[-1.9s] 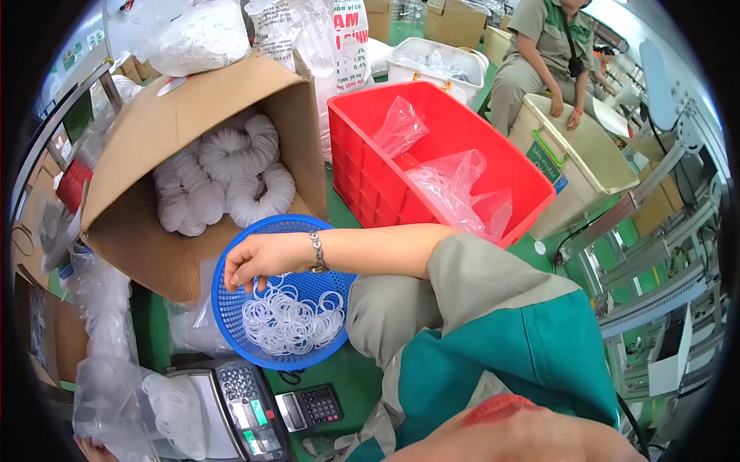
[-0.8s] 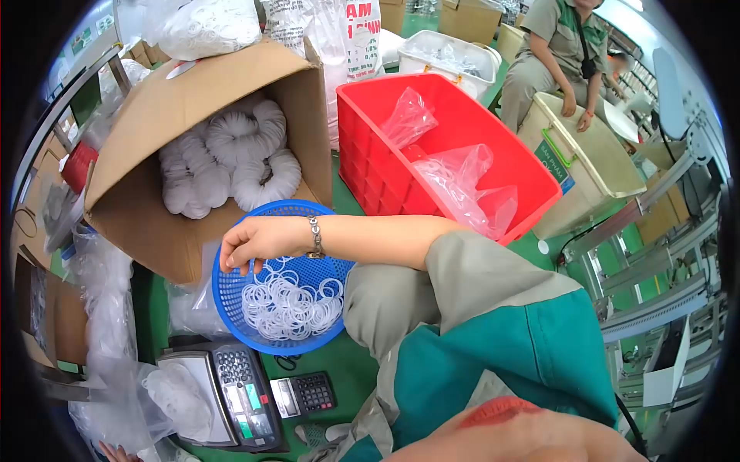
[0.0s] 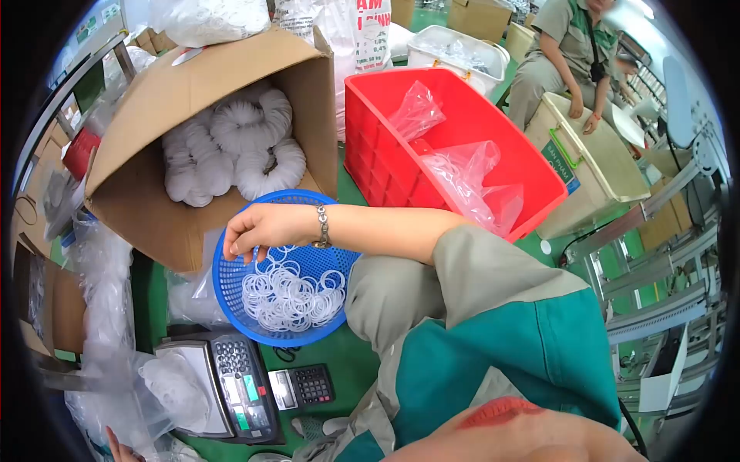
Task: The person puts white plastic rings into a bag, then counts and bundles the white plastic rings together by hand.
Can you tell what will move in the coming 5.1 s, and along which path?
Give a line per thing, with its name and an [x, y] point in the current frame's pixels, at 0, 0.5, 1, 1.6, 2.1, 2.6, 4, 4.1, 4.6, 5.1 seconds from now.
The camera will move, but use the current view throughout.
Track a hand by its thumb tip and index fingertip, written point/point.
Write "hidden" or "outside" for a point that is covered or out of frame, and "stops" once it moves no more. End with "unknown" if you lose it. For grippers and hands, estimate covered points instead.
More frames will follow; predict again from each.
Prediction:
left hand: [116, 439]/[111, 430] [92, 420]/[82, 412] [113, 444]/[96, 434] [115, 435]/[103, 426] [109, 436]/[95, 432] [108, 437]/[96, 430] unknown
right hand: [234, 252]/[231, 257] [236, 250]/[233, 257] [233, 250]/[232, 256] [235, 244]/[232, 250] [235, 245]/[231, 251] [235, 246]/[232, 251] [223, 264]/[224, 269] [223, 264]/[224, 268] [225, 261]/[225, 266] [225, 257]/[225, 262]

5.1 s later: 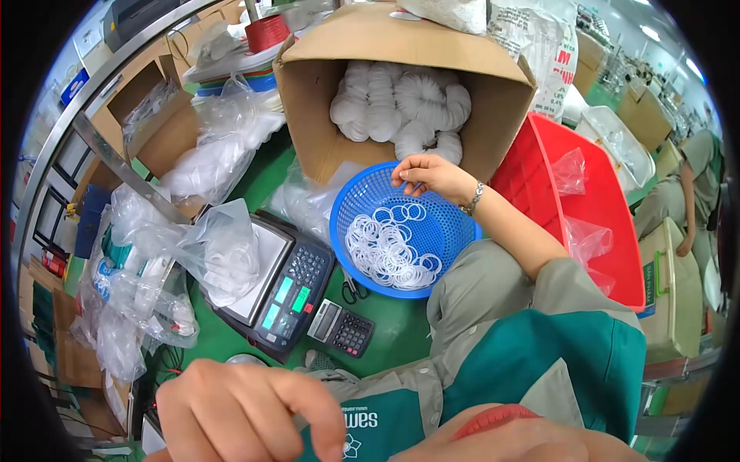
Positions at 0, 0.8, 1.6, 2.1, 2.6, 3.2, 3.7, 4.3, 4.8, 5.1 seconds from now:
left hand: outside outside outside/[274, 456] outside/[267, 451] outside/[272, 447] [214, 459]/[285, 432] [237, 417]/[297, 395] [229, 420]/[290, 400] [176, 446]/[270, 422] [159, 461]/[252, 434]

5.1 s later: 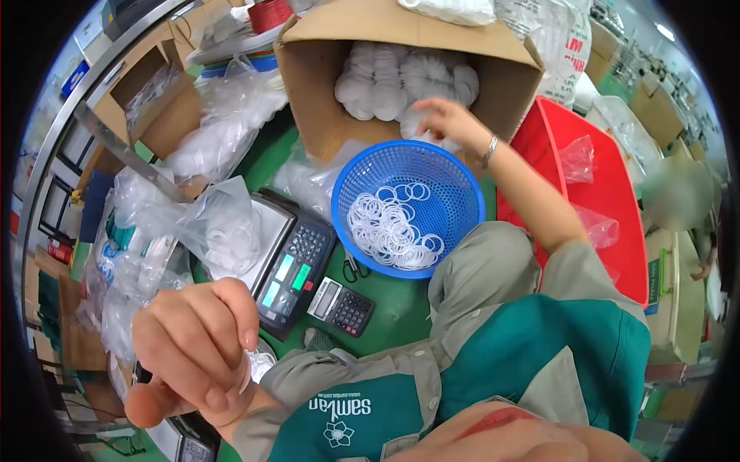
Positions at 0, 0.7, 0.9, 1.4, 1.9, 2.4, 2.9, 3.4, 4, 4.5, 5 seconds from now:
clear plastic bag of white rings: [227, 231] [227, 231] [227, 231] [227, 231] [228, 237] [242, 225] [225, 231] stops
bunch of large white plastic rings: hidden hidden hidden hidden hidden hidden [199, 185] [370, 184] [404, 186] [406, 191] hidden
left hand: [126, 423]/[218, 405] [120, 407]/[163, 401] [116, 360]/[139, 360] [132, 289]/[127, 269] [173, 248]/[173, 242] [189, 255]/[190, 254] [170, 237]/[163, 227] [182, 214]/[181, 203] [196, 258]/[193, 243] [171, 276]/[173, 263] [162, 274]/[160, 258]
right hand: [426, 118]/[417, 108] [444, 68]/[442, 63] [413, 142]/[409, 140] [373, 170]/[371, 170] [204, 233]/[206, 238] [234, 217]/[237, 214] [198, 183]/[199, 183] [368, 183]/[370, 180] [403, 180]/[404, 179] [403, 181]/[402, 180] [311, 177]/[308, 174]

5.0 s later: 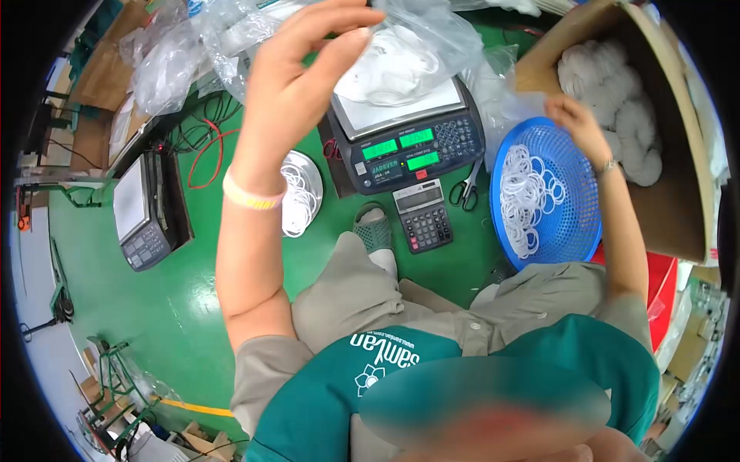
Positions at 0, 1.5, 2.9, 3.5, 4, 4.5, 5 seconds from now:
bunch of large white plastic rings: hidden [504, 82] [321, 19] [309, 35] [427, 81] [421, 85] [362, 65]
small bunch of white plastic rings: hidden hidden outside [420, 10] hidden hidden hidden
left hand: [376, 35]/[385, 12] [514, 52]/[524, 40] [299, 14]/outside [272, 13]/outside [394, 34]/[407, 20] [402, 37]/[425, 20] [332, 14]/[344, 0]
right hand: [552, 116]/[546, 106] [532, 54]/[517, 22] [511, 5]/[501, 9] [452, 5]/[450, 14] [499, 32]/[475, 46] [547, 74]/[512, 73] outside/[469, 11]

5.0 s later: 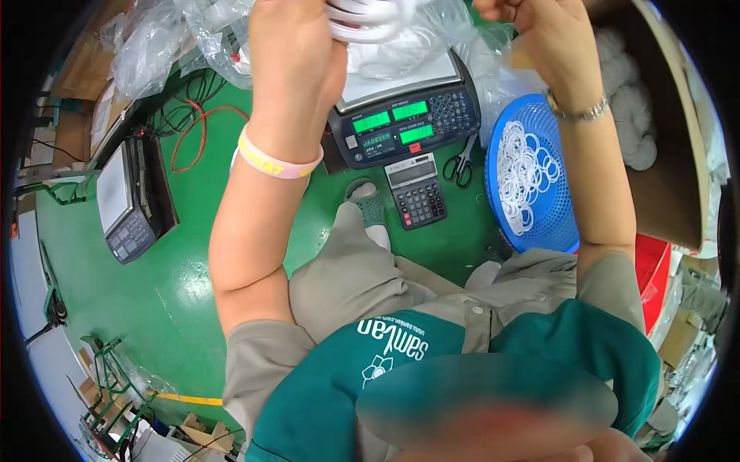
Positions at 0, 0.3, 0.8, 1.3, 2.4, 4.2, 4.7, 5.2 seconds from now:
clear plastic bag of white rings: [393, 46] [393, 46] [393, 46] [393, 46] [393, 46] [635, 346] hidden hidden
bunch of large white plastic rings: [368, 16] [289, 1] [288, 5] [405, 32] [267, 21] [503, 168] [557, 173] hidden
left hand: outside outside outside outside outside [506, 166]/[505, 163] [564, 165]/[559, 166] [528, 181]/[514, 147]
right hand: outside [402, 34]/[400, 24] [411, 13]/[417, 12] outside outside [677, 372]/[684, 370] [676, 259]/[677, 250] [566, 187]/[565, 185]

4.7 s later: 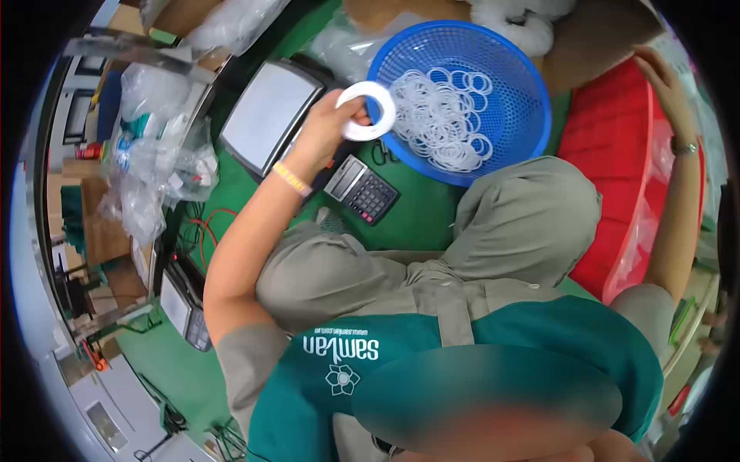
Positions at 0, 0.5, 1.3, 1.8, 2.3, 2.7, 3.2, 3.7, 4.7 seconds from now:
empty clear plastic bag: hidden hidden [356, 52] [379, 35] [370, 18] outside [333, 4] [233, 177] [234, 171]
left hand: [361, 100]/[364, 103] [364, 136]/[354, 115] [245, 231]/[248, 225] [251, 203]/[254, 197] [252, 199]/[255, 193] [249, 194]/[253, 187] [206, 97]/[176, 74] [192, 119]/[207, 124] [150, 177]/[140, 176]
right hand: [641, 60]/[635, 48] [468, 92]/[468, 92] [415, 75]/[422, 76] [361, 47]/[361, 39] outside outside outside [291, 39]/[296, 50] [308, 71]/[305, 77]

